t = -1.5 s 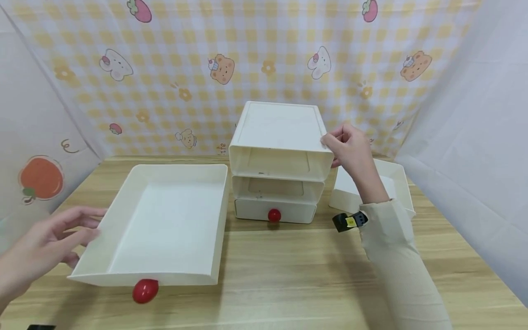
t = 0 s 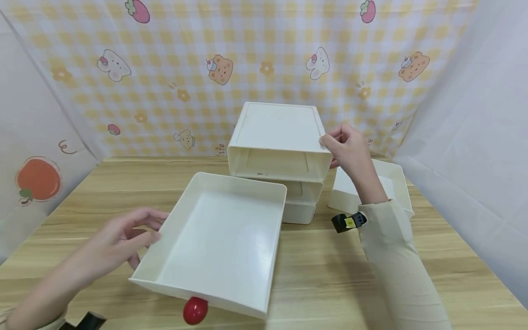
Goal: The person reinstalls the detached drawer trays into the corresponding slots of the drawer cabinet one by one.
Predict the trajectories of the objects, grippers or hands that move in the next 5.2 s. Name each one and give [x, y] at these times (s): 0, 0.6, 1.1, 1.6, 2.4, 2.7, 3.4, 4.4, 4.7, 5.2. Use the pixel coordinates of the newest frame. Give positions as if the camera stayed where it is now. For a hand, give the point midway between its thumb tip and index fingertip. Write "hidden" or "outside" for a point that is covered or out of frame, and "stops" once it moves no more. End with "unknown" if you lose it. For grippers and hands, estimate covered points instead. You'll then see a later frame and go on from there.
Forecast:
white drawer tray with red knob: [219, 243] [247, 252] [256, 249] [259, 247] [265, 240] [268, 234] [272, 225] [274, 217] [275, 215] [275, 213]
left hand: [160, 228] [189, 230] [199, 227] [202, 230] [210, 224] [214, 218] [220, 210] [223, 197] [225, 193] [227, 192]

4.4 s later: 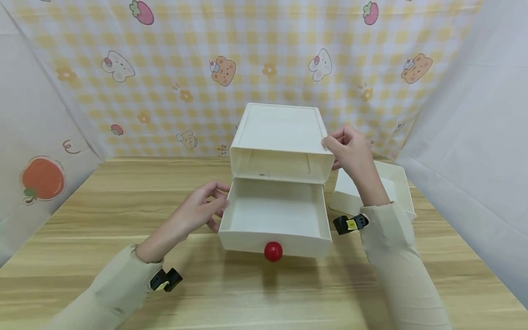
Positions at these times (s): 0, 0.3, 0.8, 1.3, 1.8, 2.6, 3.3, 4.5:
white drawer tray with red knob: [276, 218] [276, 216] [277, 214] [279, 213] [279, 213] [281, 213] [283, 211] [288, 201]
left hand: [225, 197] [227, 193] [229, 192] [234, 191] [262, 229] [262, 227] [265, 223] [269, 201]

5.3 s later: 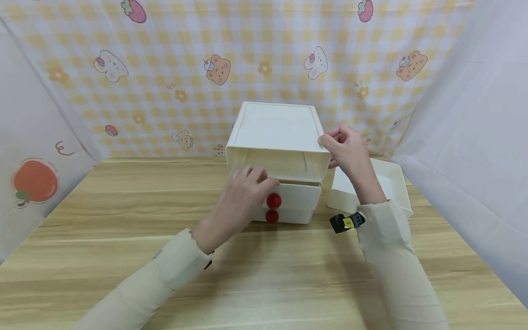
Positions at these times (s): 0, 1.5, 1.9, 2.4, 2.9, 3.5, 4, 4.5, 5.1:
white drawer tray with red knob: [285, 194] [283, 193] [283, 192] [272, 193] stops
left hand: [266, 186] [272, 198] [272, 198] [273, 195] [253, 136] [235, 122] [235, 123] [234, 125] [229, 128]

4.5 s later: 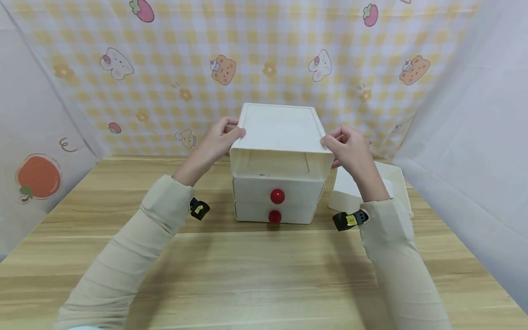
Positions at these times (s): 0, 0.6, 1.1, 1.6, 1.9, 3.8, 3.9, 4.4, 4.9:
white drawer tray with red knob: [387, 189] [387, 189] [387, 189] [387, 189] [387, 189] hidden [370, 190] stops
right hand: [322, 139] [317, 136] [315, 132] [317, 132] [334, 139] unknown

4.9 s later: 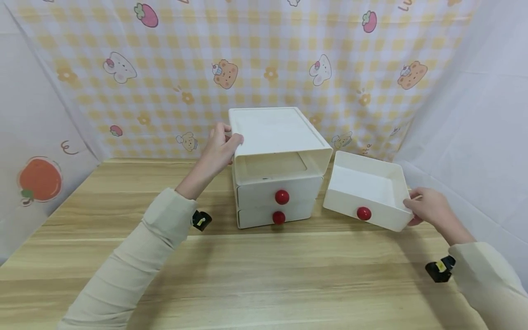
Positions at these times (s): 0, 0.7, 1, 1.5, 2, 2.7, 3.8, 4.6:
white drawer tray with red knob: [367, 191] [383, 198] [388, 207] [398, 229] [382, 228] [352, 222] [299, 218] [295, 206]
right hand: [406, 202] [434, 210] [442, 220] [468, 246] [451, 244] [417, 230] [363, 218] [352, 201]

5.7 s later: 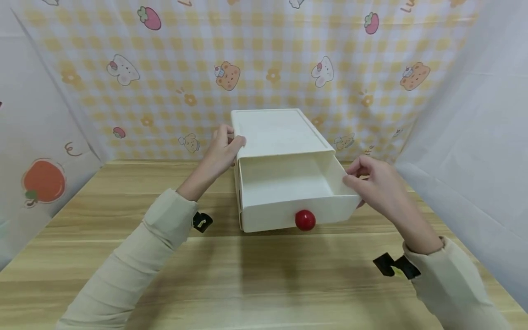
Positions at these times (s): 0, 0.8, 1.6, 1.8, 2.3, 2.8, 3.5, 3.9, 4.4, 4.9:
white drawer tray with red knob: [294, 191] [290, 182] [290, 182] [290, 182] [289, 183] [289, 183] [286, 176] [285, 171] stops
right hand: [344, 176] [336, 162] [318, 169] [311, 179] [308, 184] [309, 183] [302, 170] [299, 163] [294, 156] [310, 152]

